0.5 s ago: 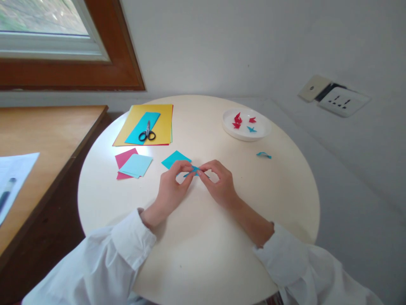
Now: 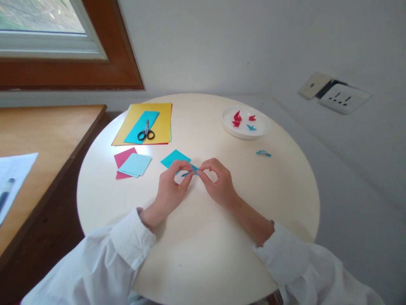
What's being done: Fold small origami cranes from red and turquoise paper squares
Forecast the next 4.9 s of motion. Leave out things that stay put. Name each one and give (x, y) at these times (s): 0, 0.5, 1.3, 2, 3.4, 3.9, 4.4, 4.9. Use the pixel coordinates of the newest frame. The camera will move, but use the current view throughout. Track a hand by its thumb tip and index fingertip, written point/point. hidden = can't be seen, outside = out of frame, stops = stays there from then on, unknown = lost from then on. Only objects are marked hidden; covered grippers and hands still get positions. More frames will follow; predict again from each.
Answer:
left hand: (191, 172)/(190, 169) (193, 172)/(189, 172) (201, 174)/(198, 176) (198, 176)/(198, 178) (199, 173)/(193, 179) (197, 171)/(192, 177) stops

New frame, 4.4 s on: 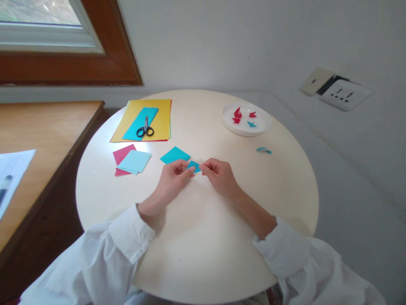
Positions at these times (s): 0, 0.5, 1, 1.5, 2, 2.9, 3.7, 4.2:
small folded turquoise paper: (193, 167) (194, 168) (192, 171) (196, 167) (199, 167) (200, 166) (203, 165) (205, 165)
right hand: (200, 166)/(203, 174) (196, 168)/(200, 177) (195, 170)/(200, 180) (197, 167)/(200, 174) (202, 163)/(204, 173) (201, 160)/(203, 170) (199, 169)/(199, 167) (200, 168)/(201, 167)

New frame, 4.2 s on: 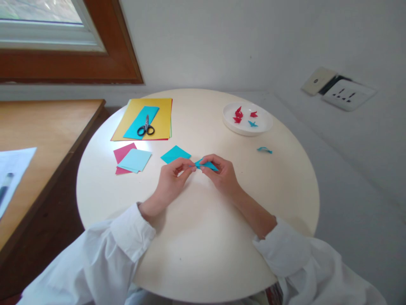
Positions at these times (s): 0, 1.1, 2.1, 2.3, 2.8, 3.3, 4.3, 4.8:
left hand: (195, 168)/(194, 169) (197, 167)/(193, 169) (198, 170)/(195, 173) (197, 170)/(194, 173) (200, 167)/(190, 166) (199, 165)/(192, 164) (203, 165)/(202, 174) (203, 165)/(200, 174)

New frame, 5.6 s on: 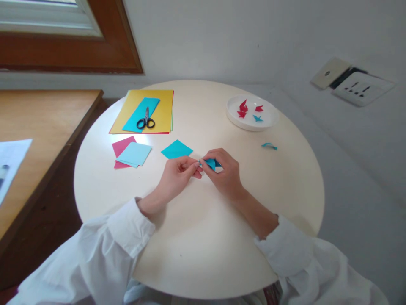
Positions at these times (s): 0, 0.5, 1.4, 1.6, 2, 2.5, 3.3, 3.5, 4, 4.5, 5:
small folded turquoise paper: (211, 164) (206, 160) (202, 159) (201, 160) (197, 159) (190, 160) (189, 163) stops
left hand: (204, 162)/(201, 171) (200, 160)/(196, 169) (200, 161)/(198, 165) (198, 162)/(197, 167) (195, 160)/(192, 167) (195, 162)/(195, 152) (197, 159)/(192, 162) (197, 159)/(190, 163) (195, 158)/(193, 161) (195, 159)/(192, 162) (197, 162)/(191, 164)

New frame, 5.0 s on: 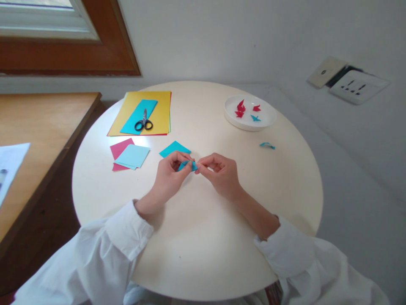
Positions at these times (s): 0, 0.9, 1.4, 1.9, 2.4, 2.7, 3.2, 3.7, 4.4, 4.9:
right hand: (194, 166)/(199, 169) (195, 169)/(197, 164) (195, 166)/(196, 166) (198, 163)/(197, 162) (197, 165)/(199, 162) (197, 164)/(200, 162) (199, 162)/(199, 161) (198, 162)/(202, 161) (195, 165)/(196, 161) (201, 160)/(200, 160)

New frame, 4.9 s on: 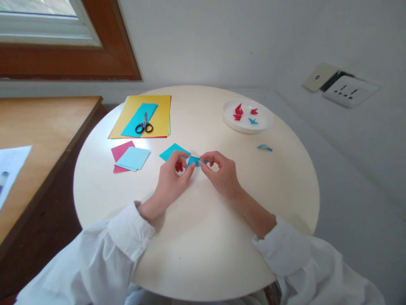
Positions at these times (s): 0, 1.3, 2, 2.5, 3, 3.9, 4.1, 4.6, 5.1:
right hand: (201, 162)/(200, 161) (201, 160)/(198, 161) (199, 163)/(191, 163) (198, 164)/(191, 163) (198, 164)/(190, 164) (198, 162)/(197, 164) stops

